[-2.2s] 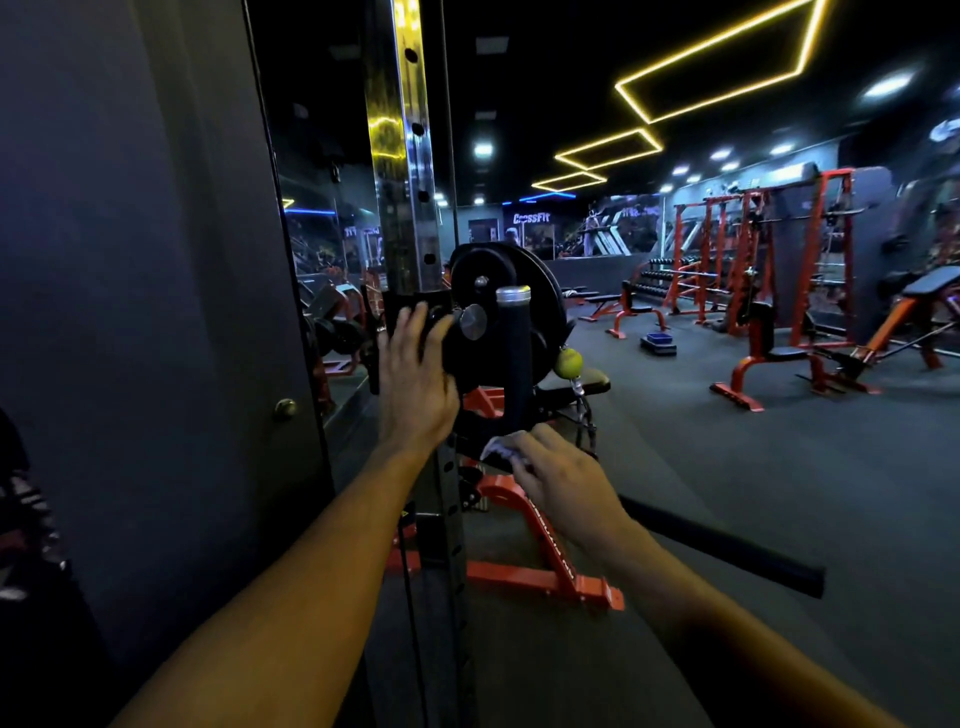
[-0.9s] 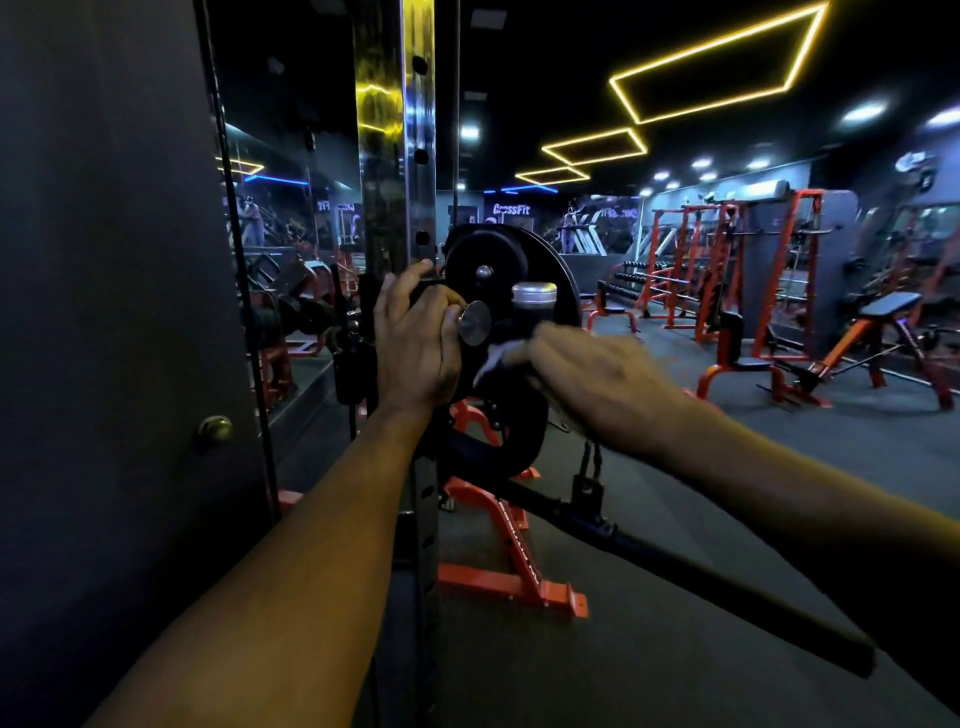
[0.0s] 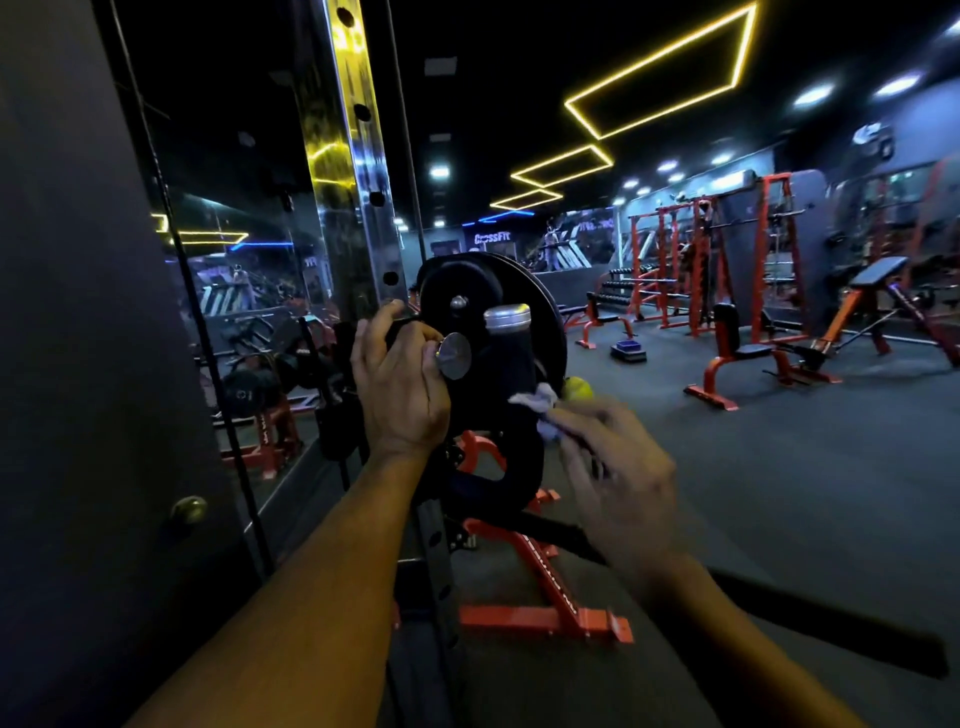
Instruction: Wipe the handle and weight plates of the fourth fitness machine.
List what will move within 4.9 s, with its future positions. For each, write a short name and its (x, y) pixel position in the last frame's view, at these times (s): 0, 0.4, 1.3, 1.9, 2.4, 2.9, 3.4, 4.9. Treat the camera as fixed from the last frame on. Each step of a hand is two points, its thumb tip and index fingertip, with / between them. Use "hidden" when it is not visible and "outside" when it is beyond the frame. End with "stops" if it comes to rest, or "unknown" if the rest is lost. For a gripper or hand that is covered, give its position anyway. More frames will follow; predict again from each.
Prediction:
small white wiping cloth: (540, 405) (514, 354) (521, 468) (520, 493) (494, 437) hidden hidden (558, 475)
right hand: (560, 435)/(552, 402) (528, 365)/(531, 353) (540, 473)/(535, 457) (540, 501)/(533, 481) (507, 451)/(503, 437) (490, 381)/(489, 376) (446, 517)/(452, 496) (568, 452)/(566, 418)

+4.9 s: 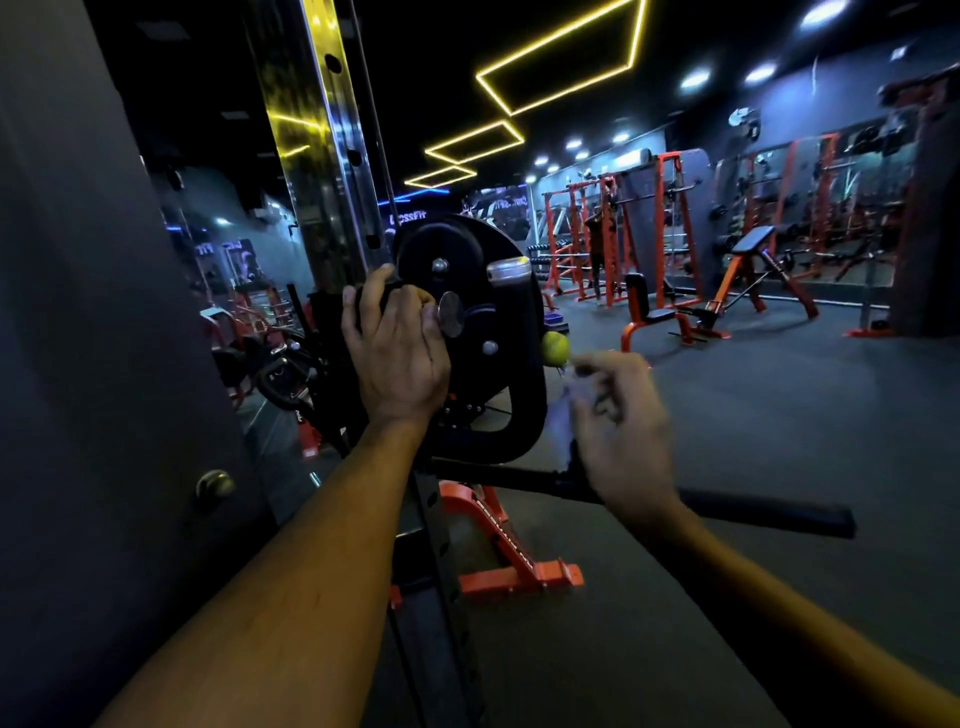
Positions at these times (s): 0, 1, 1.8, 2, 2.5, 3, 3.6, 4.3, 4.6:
small white wiping cloth: (566, 413) hidden (500, 466) (524, 461) (545, 444) (550, 452) hidden hidden hidden
left hand: (418, 305)/(414, 305) (420, 307)/(424, 310) (416, 307)/(422, 310) (415, 308)/(421, 309) (417, 305)/(421, 309) (417, 307)/(421, 308) (416, 306)/(421, 313) (408, 325)/(420, 298) (374, 346)/(393, 340)
right hand: (572, 391)/(570, 360) (545, 421)/(505, 414) (556, 430)/(493, 433) (557, 416)/(509, 419) (537, 453)/(539, 405) (562, 445)/(553, 426) (518, 443)/(504, 437) (463, 477)/(451, 477) (429, 454)/(425, 456)

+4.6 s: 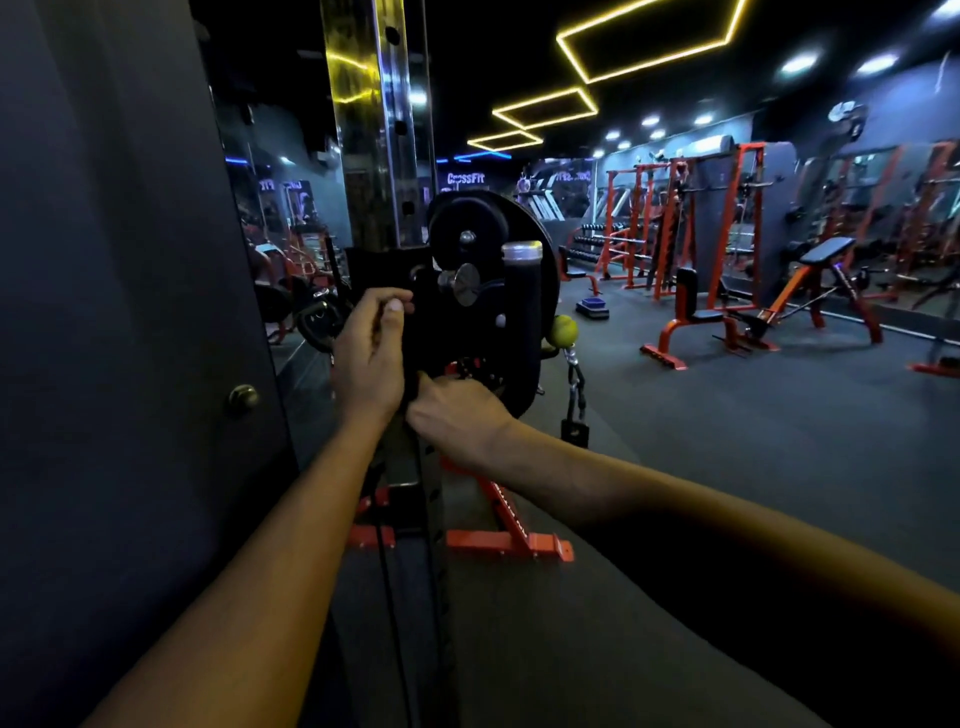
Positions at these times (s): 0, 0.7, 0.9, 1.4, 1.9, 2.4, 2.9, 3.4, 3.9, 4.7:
small white wiping cloth: hidden hidden hidden (601, 260) (733, 491) (723, 569) (681, 503) (731, 545) (762, 574) (814, 600)
black straight cable bar: hidden hidden hidden (725, 455) (693, 457) (655, 454) (662, 452) (697, 476) (699, 469) (682, 462)
left hand: (392, 303)/(411, 301) (393, 359)/(414, 354) (412, 382)/(433, 374) (594, 424)/(573, 400) (725, 499)/(701, 499) (667, 561)/(660, 550) (726, 556)/(689, 557) (808, 564)/(768, 560) (868, 615)/(828, 601) (852, 619)/(808, 609)
right hand: (429, 407)/(426, 408) (438, 396)/(435, 385) (479, 422)/(473, 415) (664, 263)/(617, 261) (755, 498)/(735, 497) (747, 592)/(724, 562) (699, 513)/(675, 497) (744, 554)/(732, 545) (766, 573)/(760, 567) (797, 583)/(807, 594)

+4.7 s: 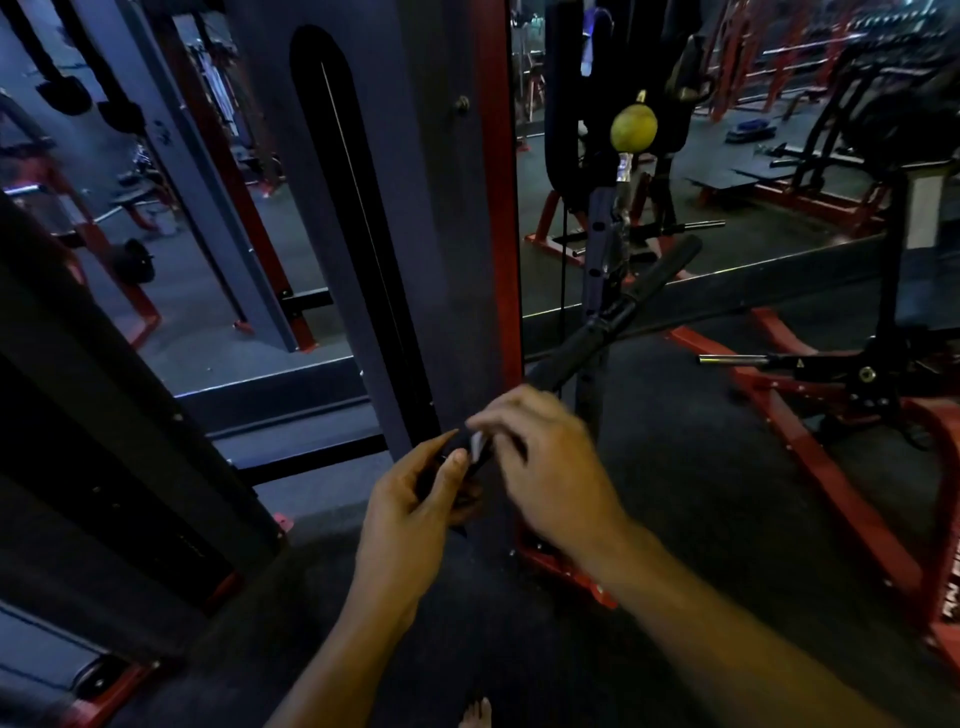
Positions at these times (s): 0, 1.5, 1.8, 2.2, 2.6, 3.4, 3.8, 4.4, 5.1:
small white wiping cloth: (480, 440) (534, 453) (535, 462) (591, 465) (605, 487) (616, 452) (601, 454) (630, 449) (624, 444)
black straight cable bar: (607, 323) (654, 337) (680, 337) (709, 331) (736, 332) (722, 335) (709, 333) (698, 339) (691, 331)
left hand: (460, 460)/(472, 434) (522, 471)/(512, 437) (526, 478)/(535, 447) (550, 469)/(559, 421) (560, 475)/(585, 468) (553, 486)/(587, 499) (549, 487)/(580, 506) (553, 499)/(573, 525) (553, 498)/(569, 524)
right hand: (495, 430)/(472, 419) (535, 454)/(527, 421) (534, 464)/(527, 445) (593, 470)/(589, 449) (609, 483)/(605, 469) (620, 447)/(613, 423) (602, 447)/(587, 423) (625, 447)/(613, 427) (624, 452)/(605, 426)

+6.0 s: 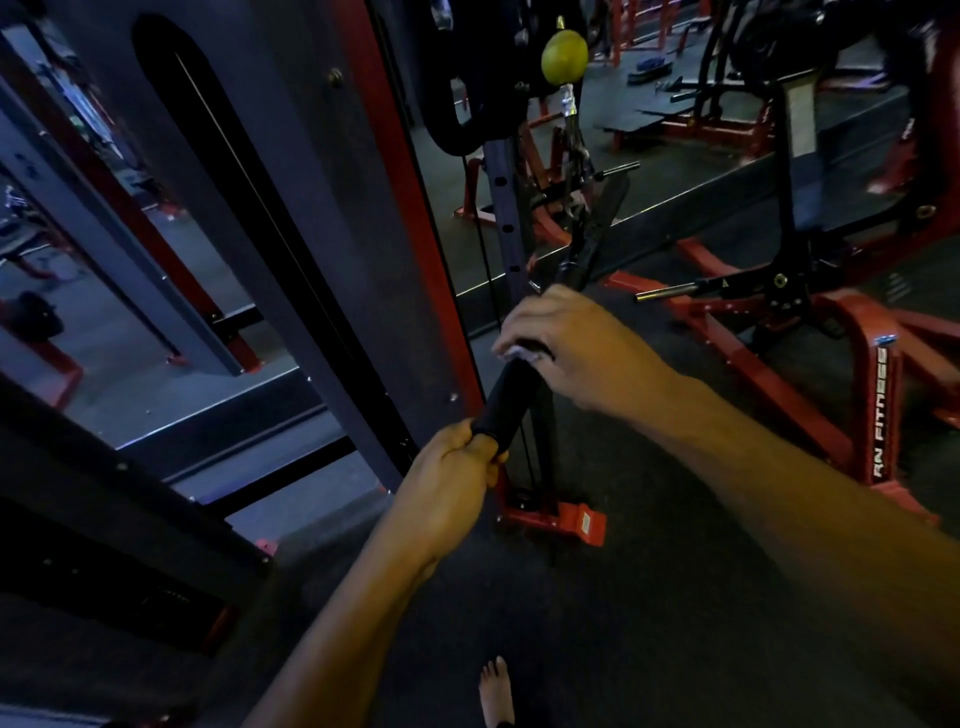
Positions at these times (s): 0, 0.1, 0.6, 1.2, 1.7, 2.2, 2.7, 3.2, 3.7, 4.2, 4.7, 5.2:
small white wiping cloth: (523, 353) (543, 354) (539, 332) (456, 389) (444, 376) (415, 425) (506, 285) (432, 402) (518, 291) (497, 318) (514, 279) (397, 414)
black straight cable bar: (578, 267) (580, 268) (562, 263) (506, 278) (463, 281) (463, 278) (472, 281) (491, 276) (507, 277) (495, 275) (514, 264) (502, 266)
left hand: (484, 438)/(506, 455) (482, 441)/(502, 460) (470, 449)/(480, 389) (451, 413)/(442, 405) (433, 436)/(421, 430) (426, 445)/(407, 443) (428, 428)/(422, 424) (415, 413)/(428, 433) (396, 407)/(428, 395) (408, 376)/(413, 388) (407, 388)/(416, 415) (424, 438)/(427, 422)
right hand: (527, 363)/(507, 358) (545, 361)/(523, 355) (546, 344)/(522, 334) (457, 409)/(436, 395) (451, 388)/(434, 376) (416, 437)/(395, 423) (514, 288)/(502, 280) (433, 406)/(413, 394) (524, 297)/(506, 289) (500, 325)/(487, 311) (523, 285)/(508, 273) (403, 414)/(381, 403)

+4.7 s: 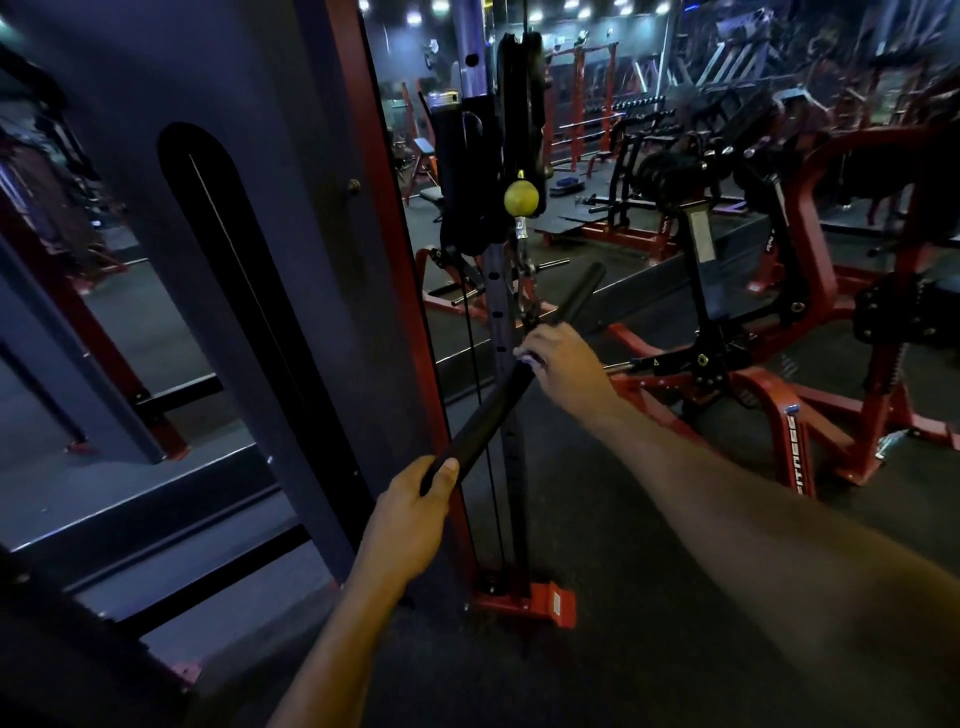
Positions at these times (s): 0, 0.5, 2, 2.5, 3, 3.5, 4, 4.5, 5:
small white wiping cloth: (526, 357) (439, 482) (526, 359) (496, 389) (496, 381) hidden hidden hidden (556, 372)
black straight cable bar: (545, 345) (531, 347) (533, 362) (528, 348) (532, 347) (536, 323) (541, 341) (575, 334) (596, 331)
left hand: (449, 457)/(455, 484) (464, 506)/(466, 490) (452, 461)/(437, 470) (442, 454)/(444, 505) (435, 451)/(451, 493) (494, 476)/(472, 465) (486, 499)/(482, 491) (514, 502)/(505, 492) (533, 504)/(522, 485)
right hand: (534, 363)/(521, 352) (445, 483)/(424, 472) (532, 367)/(523, 356) (497, 385)/(492, 378) (508, 398)/(490, 365) (489, 353)/(496, 373) (462, 441)/(464, 459) (530, 370)/(521, 371) (568, 371)/(557, 373)

